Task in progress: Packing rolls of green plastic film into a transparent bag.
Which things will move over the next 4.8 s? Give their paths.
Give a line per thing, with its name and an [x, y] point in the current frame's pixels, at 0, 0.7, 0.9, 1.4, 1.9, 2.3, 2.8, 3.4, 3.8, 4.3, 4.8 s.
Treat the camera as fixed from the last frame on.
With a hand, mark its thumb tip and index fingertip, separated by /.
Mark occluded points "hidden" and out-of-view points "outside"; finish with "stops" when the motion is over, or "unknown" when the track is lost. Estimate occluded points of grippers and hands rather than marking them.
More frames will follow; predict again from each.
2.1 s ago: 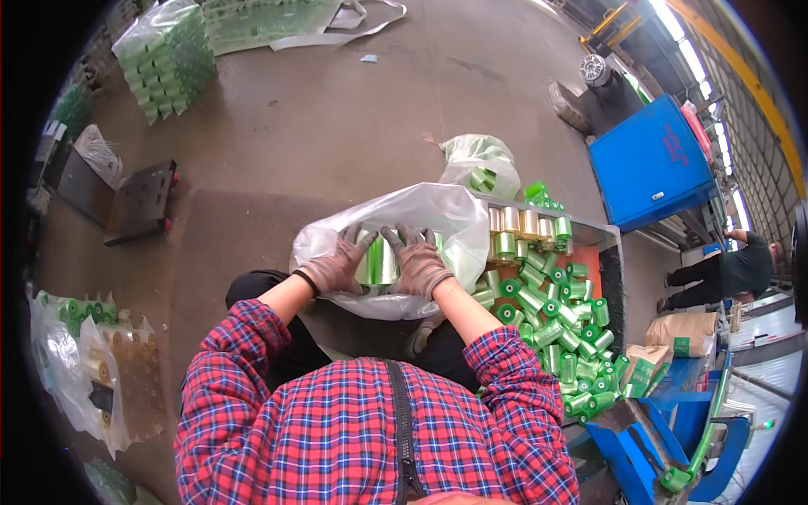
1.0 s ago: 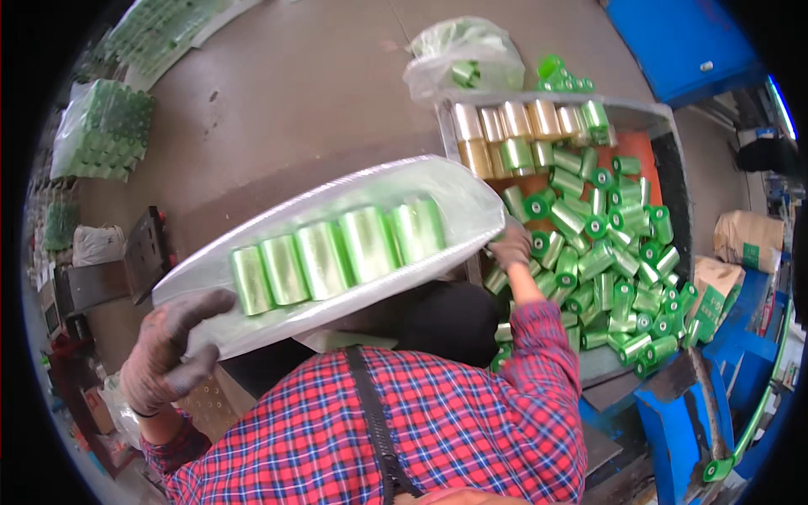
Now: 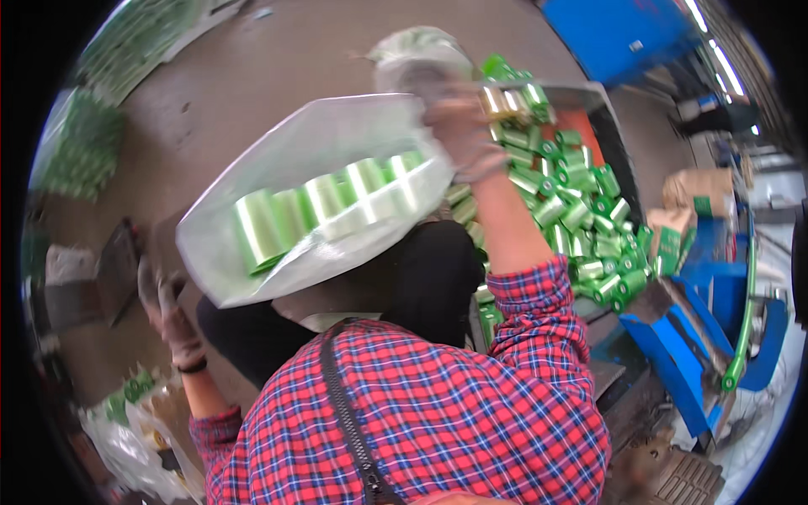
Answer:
transparent plastic bag: [316, 199] [316, 199] [347, 195] [344, 193] [328, 194] [328, 194] [328, 194] [328, 194] [338, 204] [336, 195] [336, 195]
green film roll: hidden [497, 242] [544, 243] [402, 164] [399, 162] [399, 162] [399, 162] [399, 162] [399, 162] [399, 162] hidden
green film roll: hidden hidden hidden hidden hidden [507, 255] [549, 230] [343, 181] [344, 178] stops
green film roll: hidden hidden hidden hidden hidden hidden hidden [552, 239] [315, 188] [307, 190] [307, 190]
green film roll: hidden hidden hidden hidden hidden hidden hidden hidden hidden [501, 305] [478, 305]
left hand: [166, 278]/[153, 260] [209, 202]/[203, 166] [245, 184]/[247, 148] [349, 293]/[346, 283] [472, 287]/[492, 255] [512, 262]/[527, 238] [573, 234]/[559, 189] [360, 168]/[336, 185] [358, 304]/[356, 292] [266, 274]/[263, 224] [471, 274]/[484, 255]
right hand: [418, 116]/[417, 104] [495, 247]/[480, 246] [568, 245]/[525, 213] [379, 168]/[418, 145] [539, 202]/[544, 195] [497, 251]/[514, 265] [498, 255]/[501, 241] [552, 251]/[566, 227] [337, 236]/[306, 156] [515, 157]/[513, 146] [494, 281]/[498, 294]

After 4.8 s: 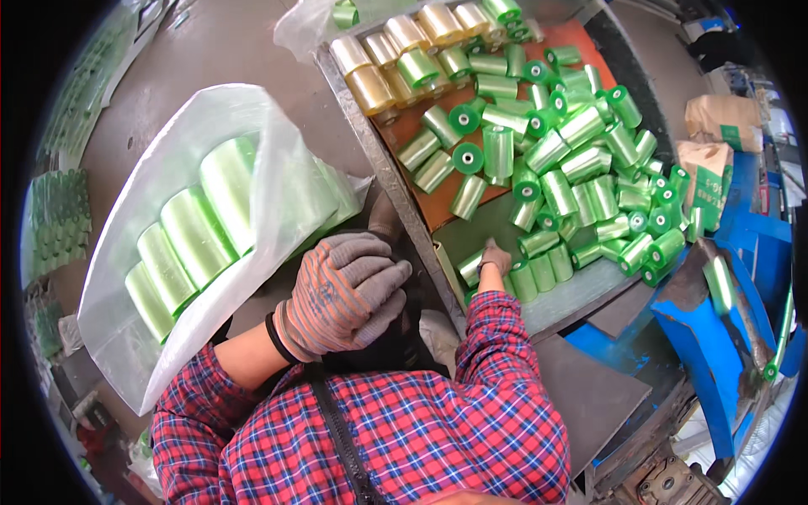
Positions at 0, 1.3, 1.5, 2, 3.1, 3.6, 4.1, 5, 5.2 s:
transparent plastic bag: [208, 234] [208, 234] [208, 234] [195, 245] [183, 245] [159, 292] [250, 183] [173, 237] [190, 217]
green film roll: [475, 268] [96, 377] [124, 325] [104, 299] [119, 316] stops
green film roll: hidden [376, 151] [206, 160] [251, 110] [273, 128] [273, 128] [273, 128] hidden hidden
green film roll: hidden hidden hidden hidden [235, 239] [129, 292] stops
left hand: [392, 296]/[405, 267] [217, 379]/[90, 233] [134, 281]/[128, 216] [119, 285]/[104, 274] [199, 352]/[195, 343] [136, 377]/[134, 374] [85, 368]/[104, 370] [90, 321]/[99, 295] [85, 343]/[89, 326]
right hand: [487, 239]/[496, 252] [390, 257]/[348, 110] [184, 185]/[192, 141] [204, 118]/[276, 52] [275, 212]/[298, 124] [124, 216]/[166, 99] [326, 63]/[335, 10] [209, 124]/[245, 100] outside

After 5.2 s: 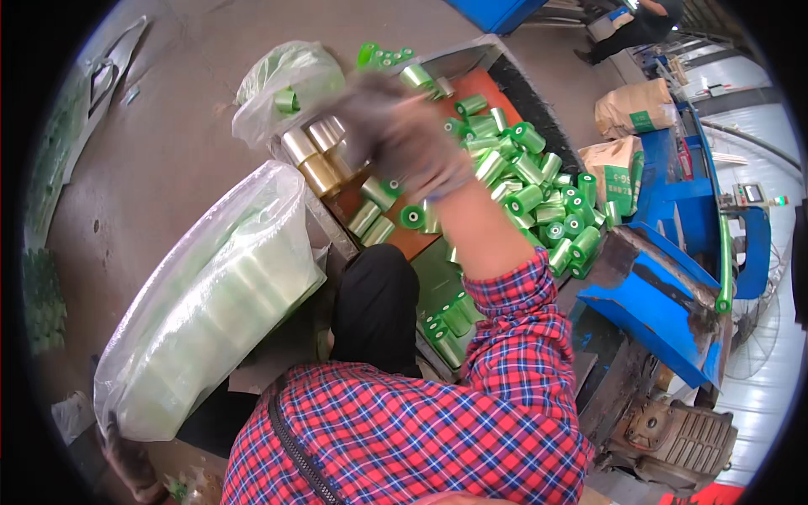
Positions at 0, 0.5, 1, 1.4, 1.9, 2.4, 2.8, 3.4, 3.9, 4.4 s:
transparent plastic bag: [208, 303] [199, 316] [199, 316] [199, 316] [199, 316] [199, 316] [199, 316] [187, 350] [187, 369] [168, 273]
green film roll: hidden [402, 178] [392, 240] [301, 379] [287, 412] [285, 407] [306, 400] [221, 289] hidden hidden
left hand: [109, 423]/[107, 407] outside [281, 394]/[261, 370] [349, 385]/[287, 336] [327, 423]/[272, 370] [324, 413]/[271, 366] [339, 422]/[272, 374] [304, 432]/[293, 425] [113, 424]/[102, 405] [77, 317]/[92, 312]
right hand: [332, 138]/[331, 115] [394, 187]/[386, 172] [395, 252]/[413, 199] [316, 422]/[298, 339] [298, 443]/[250, 393] [316, 452]/[299, 447] [314, 430]/[292, 374] [183, 310]/[215, 243] [261, 144]/[284, 94] [270, 88]/[263, 102]

